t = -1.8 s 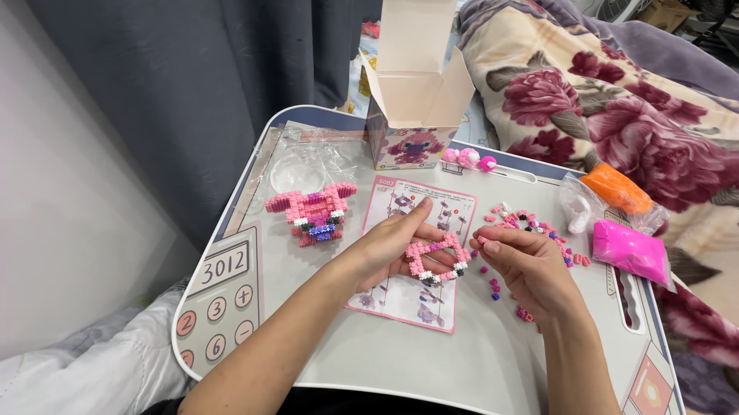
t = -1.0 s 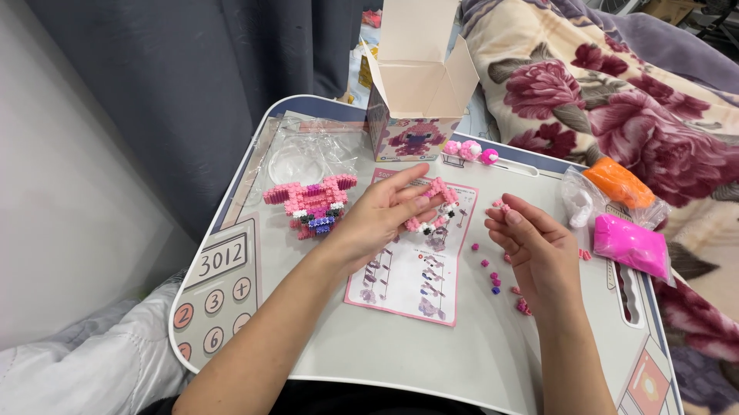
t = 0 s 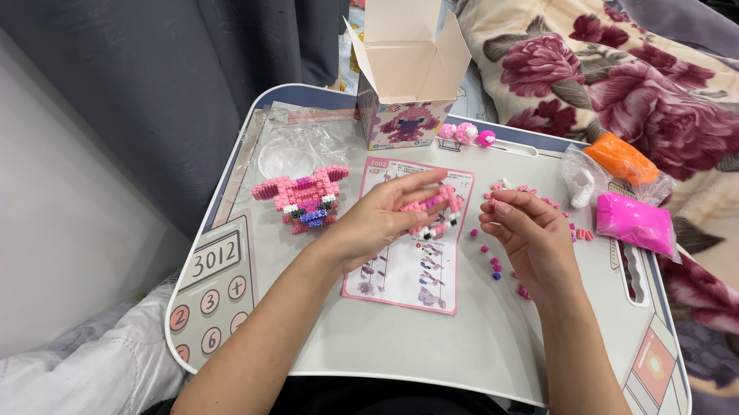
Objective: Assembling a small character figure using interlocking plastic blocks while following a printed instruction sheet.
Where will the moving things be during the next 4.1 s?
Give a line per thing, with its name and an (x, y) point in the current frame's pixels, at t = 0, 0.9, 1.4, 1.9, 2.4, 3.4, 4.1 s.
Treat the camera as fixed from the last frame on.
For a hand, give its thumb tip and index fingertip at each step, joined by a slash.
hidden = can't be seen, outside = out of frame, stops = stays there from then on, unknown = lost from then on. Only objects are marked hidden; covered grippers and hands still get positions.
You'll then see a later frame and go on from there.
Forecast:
pink block ring assembly: (434, 212) (432, 216) (433, 219) (430, 216) (433, 228) (430, 232) (432, 238)
small pink block piece: (487, 197) hidden hidden hidden hidden (457, 226) hidden
left hand: (427, 221)/(450, 171) (424, 226)/(452, 182) (426, 224)/(450, 181) (436, 211)/(445, 182) (447, 224)/(456, 195) (441, 229)/(448, 210) (442, 235)/(453, 217)
right hand: (499, 207)/(495, 194) (485, 217)/(483, 205) (487, 218)/(487, 199) (492, 209)/(486, 200) (470, 217)/(469, 204) (459, 225)/(456, 221) (461, 227)/(457, 226)

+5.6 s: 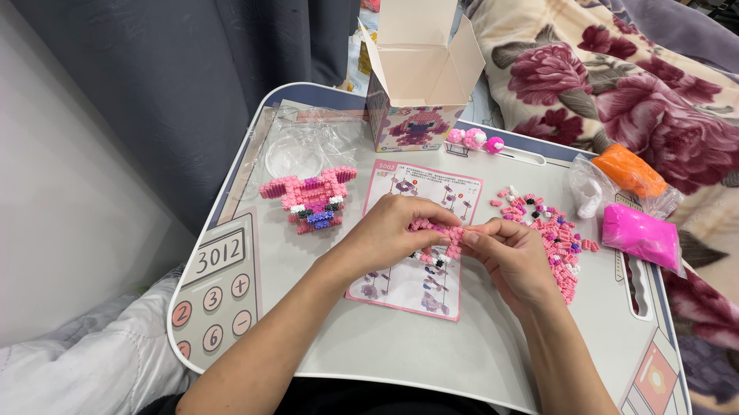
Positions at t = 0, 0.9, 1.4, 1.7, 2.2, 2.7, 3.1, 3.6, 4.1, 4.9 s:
pink block ring assembly: (436, 241) (449, 231) (453, 235) (451, 236) (453, 233) (449, 226) (452, 220) (448, 214) (457, 212) (514, 221)
pink block character figure: (311, 198) (311, 198) (311, 198) (311, 198) (311, 198) (311, 198) (311, 198) (311, 198) (311, 198) (340, 206)
left hand: (449, 241)/(458, 222) (445, 254)/(460, 210) (451, 257)/(465, 217) (451, 256)/(466, 217) (448, 262)/(460, 205) (443, 250)/(454, 209) (444, 244)/(453, 204) (447, 241)/(447, 205) (454, 200)/(451, 179) (342, 234)/(334, 199)
right hand: (460, 235)/(462, 234) (486, 225)/(481, 211) (483, 230)/(491, 219) (483, 229)/(498, 227) (485, 225)/(502, 225) (473, 229)/(485, 214) (477, 222)/(484, 211) (470, 229)/(478, 204) (453, 243)/(475, 187) (514, 246)/(529, 198)

